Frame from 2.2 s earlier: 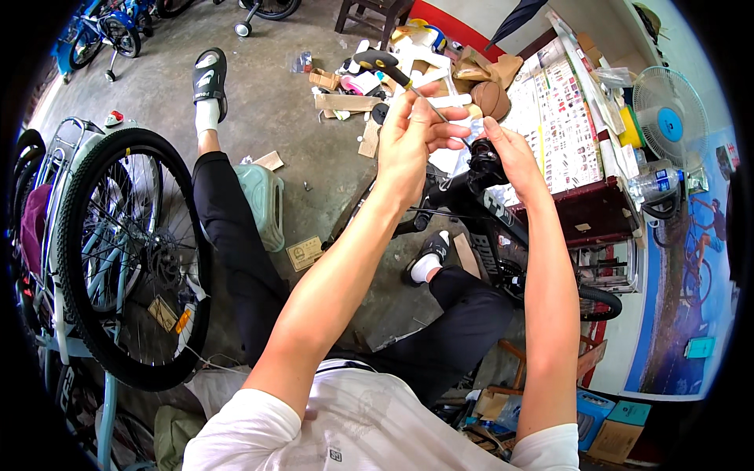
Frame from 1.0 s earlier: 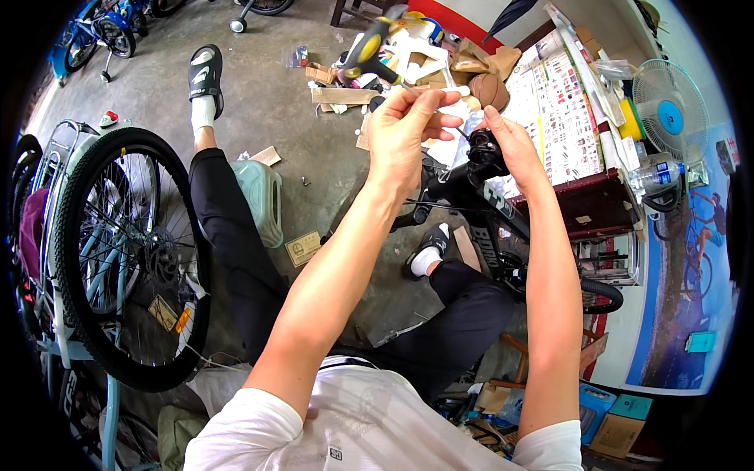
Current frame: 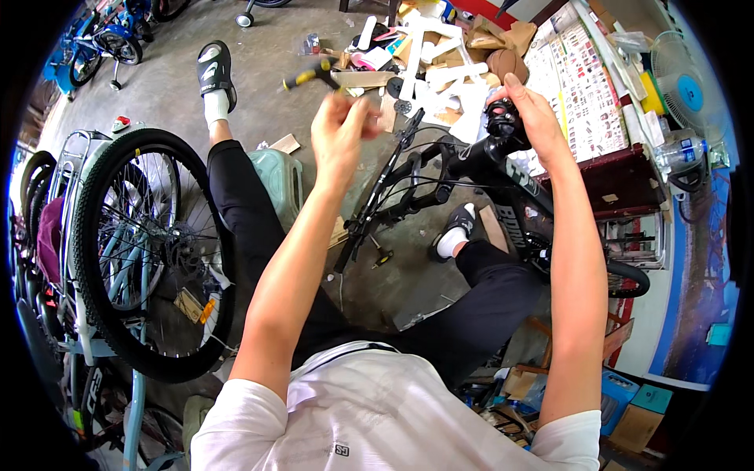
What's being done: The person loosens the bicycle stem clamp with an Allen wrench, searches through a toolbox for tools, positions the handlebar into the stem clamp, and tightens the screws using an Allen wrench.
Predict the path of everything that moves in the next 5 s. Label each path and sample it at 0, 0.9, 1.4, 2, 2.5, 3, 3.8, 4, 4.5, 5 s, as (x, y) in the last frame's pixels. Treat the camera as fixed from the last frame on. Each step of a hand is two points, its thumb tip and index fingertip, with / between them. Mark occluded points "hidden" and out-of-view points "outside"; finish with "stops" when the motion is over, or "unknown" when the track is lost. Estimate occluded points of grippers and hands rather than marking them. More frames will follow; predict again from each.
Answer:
black and yellow T-handle Allen wrench: (326, 78) (330, 215) (341, 224) stops
black handlebar: (381, 186) (381, 186) (381, 186) (370, 192) (292, 83) (311, 115) (317, 105) (379, 65) (455, 40) (458, 41)
black rubber handlebar grip: (344, 257) (344, 257) (344, 257) (334, 268) (246, 242) (286, 306) (291, 315) (329, 235) (448, 104) (447, 99)
brake lever and shifter unit: (358, 226) (358, 226) (358, 226) (353, 226) (268, 203) (299, 269) (307, 261) (332, 156) hidden hidden
small clamp-on reflector: hidden hidden hidden hidden (263, 119) (265, 210) (271, 203) (318, 116) hidden hidden
left hand: (363, 104)/(360, 110) (323, 241)/(318, 236) (340, 240)/(336, 240) (344, 220)/(349, 248) (278, 227)/(254, 222) (321, 307)/(304, 304) (322, 311)/(306, 303) (360, 228)/(348, 240) (471, 67)/(463, 84) (471, 68)/(465, 80)
right hand: (509, 76)/(492, 104) (503, 82)/(495, 105) (507, 80)/(491, 103) (498, 80)/(486, 95) (493, 76)/(488, 98) (497, 77)/(489, 94) (515, 82)/(500, 103) (510, 82)/(502, 105) (504, 82)/(497, 106) (499, 83)/(491, 103)

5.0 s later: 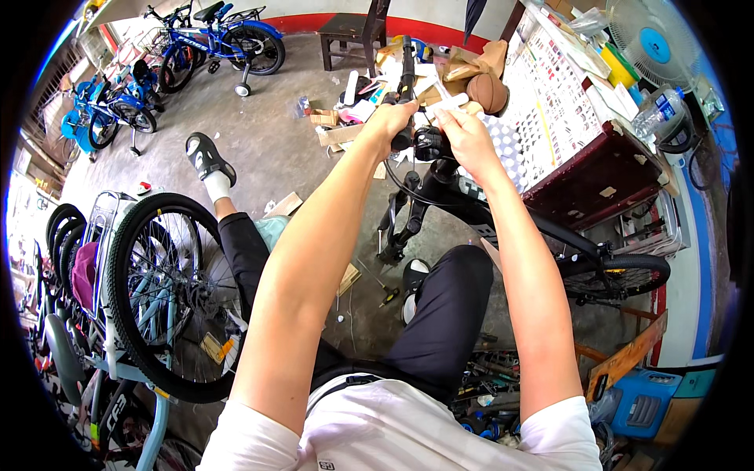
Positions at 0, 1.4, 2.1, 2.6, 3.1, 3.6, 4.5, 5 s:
black handlebar: (406, 82) (228, 215) (265, 211) (279, 211) (310, 199) (333, 199) (256, 245) (259, 237)
black rubber handlebar grip: (401, 139) (298, 333) (311, 352) (324, 346) (334, 322) (318, 340) (307, 353) (294, 350)
brake lever and shifter unit: hidden (287, 279) (299, 281) (299, 284) (301, 267) (293, 280) (279, 286) (267, 282)
left hand: (418, 104)/(416, 117) (313, 336)/(293, 331) (297, 297)/(328, 304) (314, 288)/(338, 293) (329, 263)/(343, 277) (310, 290)/(326, 297) (313, 295)/(322, 306) (299, 292)/(309, 303)
right hand: (438, 111)/(440, 132) (291, 191)/(294, 197) (292, 174)/(298, 192) (298, 176)/(305, 194) (305, 165)/(315, 176) (283, 186)/(292, 194) (417, 204)/(418, 209) (397, 195)/(401, 201)

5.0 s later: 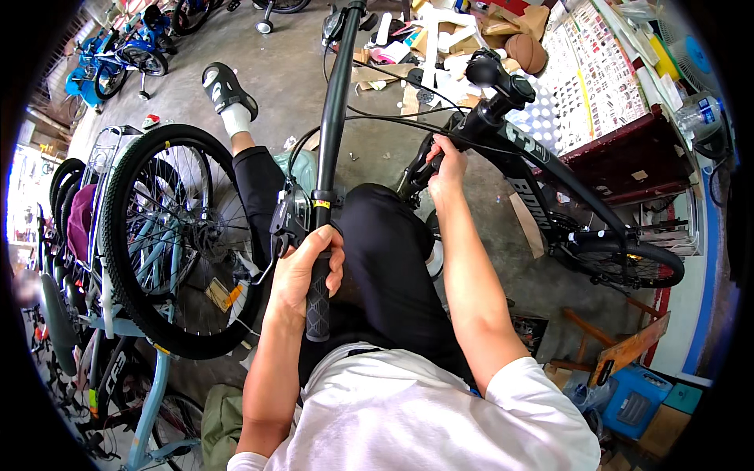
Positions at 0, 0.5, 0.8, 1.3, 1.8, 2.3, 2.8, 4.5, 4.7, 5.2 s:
black handlebar: (335, 112) (337, 111) (334, 113) (340, 116) (334, 121) (329, 132) (335, 134) (393, 108) (379, 109) (379, 92)
black rubber handlebar grip: (318, 300) (321, 300) (319, 301) (332, 295) (320, 293) (316, 299) (317, 305) (271, 247) (289, 174) (284, 165)
brake lever and shifter unit: (291, 218) (295, 218) (293, 223) (312, 220) (310, 202) (304, 211) (323, 220) (314, 248) stops
small clamp-on reflector: (326, 197) (330, 199) (328, 202) (336, 196) (333, 178) (326, 183) hidden (397, 163) (384, 167) (380, 144)
left hand: (328, 231)/(339, 244) (329, 231)/(340, 244) (330, 230)/(341, 244) (349, 227)/(358, 241) (327, 210)/(348, 228) (312, 218)/(337, 234) (326, 229)/(349, 246) (259, 213)/(264, 217) (297, 183)/(284, 172) (302, 177)/(286, 158)
right hand: (437, 135)/(441, 142) (441, 140)/(436, 147) (474, 157)/(468, 159) (331, 93)/(334, 107) (319, 94)/(324, 98) (313, 101)/(319, 106) (326, 115)/(332, 117) (361, 82)/(360, 85) (356, 95)/(354, 92) (354, 73)/(356, 73)

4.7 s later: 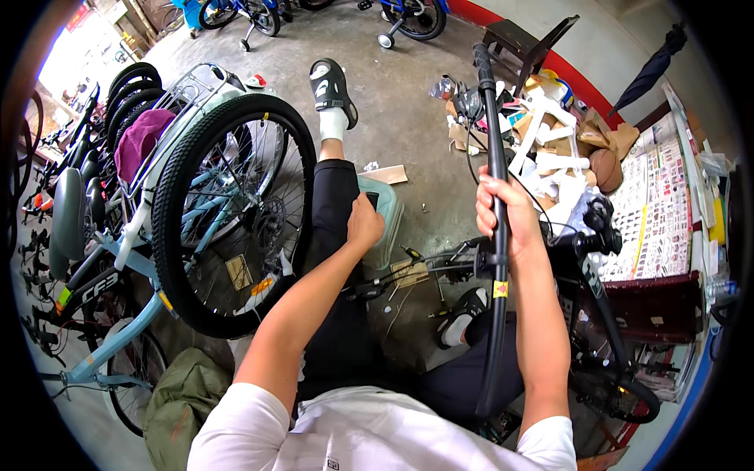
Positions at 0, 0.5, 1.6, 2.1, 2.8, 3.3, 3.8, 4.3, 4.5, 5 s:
black handlebar: (498, 200) (503, 184) (490, 191) (485, 197) (481, 199) (479, 194) (517, 137) (587, 138) (599, 140) (604, 156)
black bicycle frame with fork and stem: (586, 283) (586, 283) (586, 283) (586, 283) (586, 283) (586, 283) (586, 283) (583, 281) (580, 277) (605, 299)
small clamp-on reflector: (487, 258) (489, 236) hidden (374, 214) stops
left hand: (372, 213)/(364, 197) (379, 209)/(371, 184) (375, 334)/(367, 324) (377, 216)/(373, 197) (380, 231)/(396, 205) (441, 324)/(449, 316) (446, 287)/(445, 274) (570, 169)/(558, 169) (588, 165)/(581, 167) (597, 195)/(591, 201)
right hand: (486, 178)/(482, 172) (491, 156)/(490, 154) (484, 150)/(487, 151) (473, 159)/(476, 160) (473, 156)/(475, 158) (476, 148)/(475, 151) (644, 207)/(632, 201) (601, 199)/(586, 205) (593, 196)/(581, 210) (590, 175)/(578, 179)

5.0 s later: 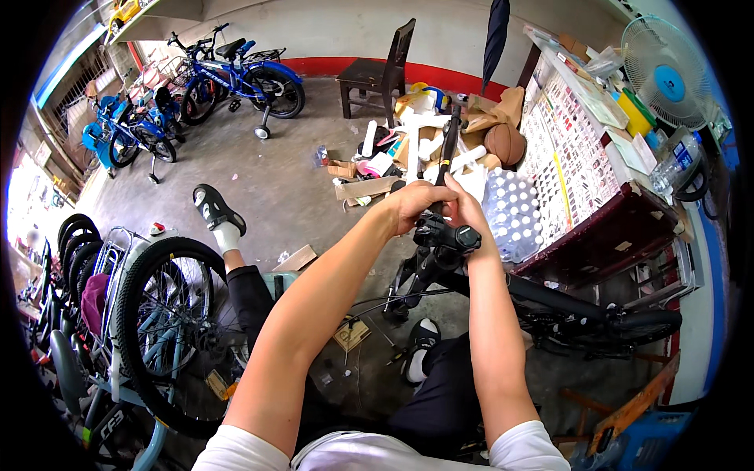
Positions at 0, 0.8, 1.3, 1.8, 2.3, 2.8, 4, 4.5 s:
black handlebar: (448, 151) (440, 161) (440, 155) (434, 153) (437, 157) (427, 160) (427, 218) (429, 222)
brake lever and shifter unit: (296, 363) (296, 363) (388, 316) (388, 321) hidden hidden (374, 328) (374, 328)
left hand: (453, 195)/(453, 203) (401, 199)/(409, 220) (385, 314)/(390, 326) (383, 311)/(388, 322) (423, 252)/(435, 262) (427, 229)/(434, 252) (415, 359)/(412, 374) (423, 388)/(418, 395)
right hand: (446, 177)/(435, 188) (439, 176)/(431, 180) (442, 171)/(432, 177) (438, 175)/(426, 178) (440, 183)/(426, 184) (436, 184)/(423, 185) (468, 150)/(428, 150) (468, 148)/(429, 149)

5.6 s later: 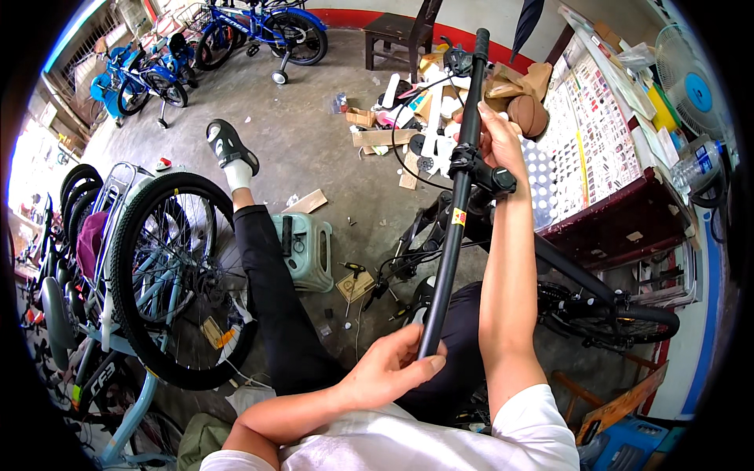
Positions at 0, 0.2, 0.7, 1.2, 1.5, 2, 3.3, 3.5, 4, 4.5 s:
black handlebar: (465, 162) (463, 165) (462, 164) (457, 163) (462, 161) (460, 163) (475, 163) (474, 162) (493, 159) (497, 160)
black bicycle frame with fork and stem: (542, 250) (542, 250) (542, 250) (500, 233) (496, 236) (505, 244) (487, 241) (487, 243) (485, 256) (491, 251)
left hand: (441, 356)/(434, 353) (454, 310)/(454, 293) (443, 289)/(450, 279) (439, 284)/(451, 277) (440, 282)/(455, 275) (449, 285)/(457, 279) (473, 287)/(475, 278) (483, 295)/(486, 283) (470, 203)/(474, 196) (476, 185)/(472, 155)
right hand: (483, 104)/(466, 113) (483, 105)/(465, 117) (486, 107)/(471, 116) (490, 184)/(483, 176) (467, 166)/(462, 163) (489, 119)/(496, 111) (470, 118)/(476, 142) (465, 118)/(473, 136) (470, 120)/(480, 131) (473, 119)/(481, 129)

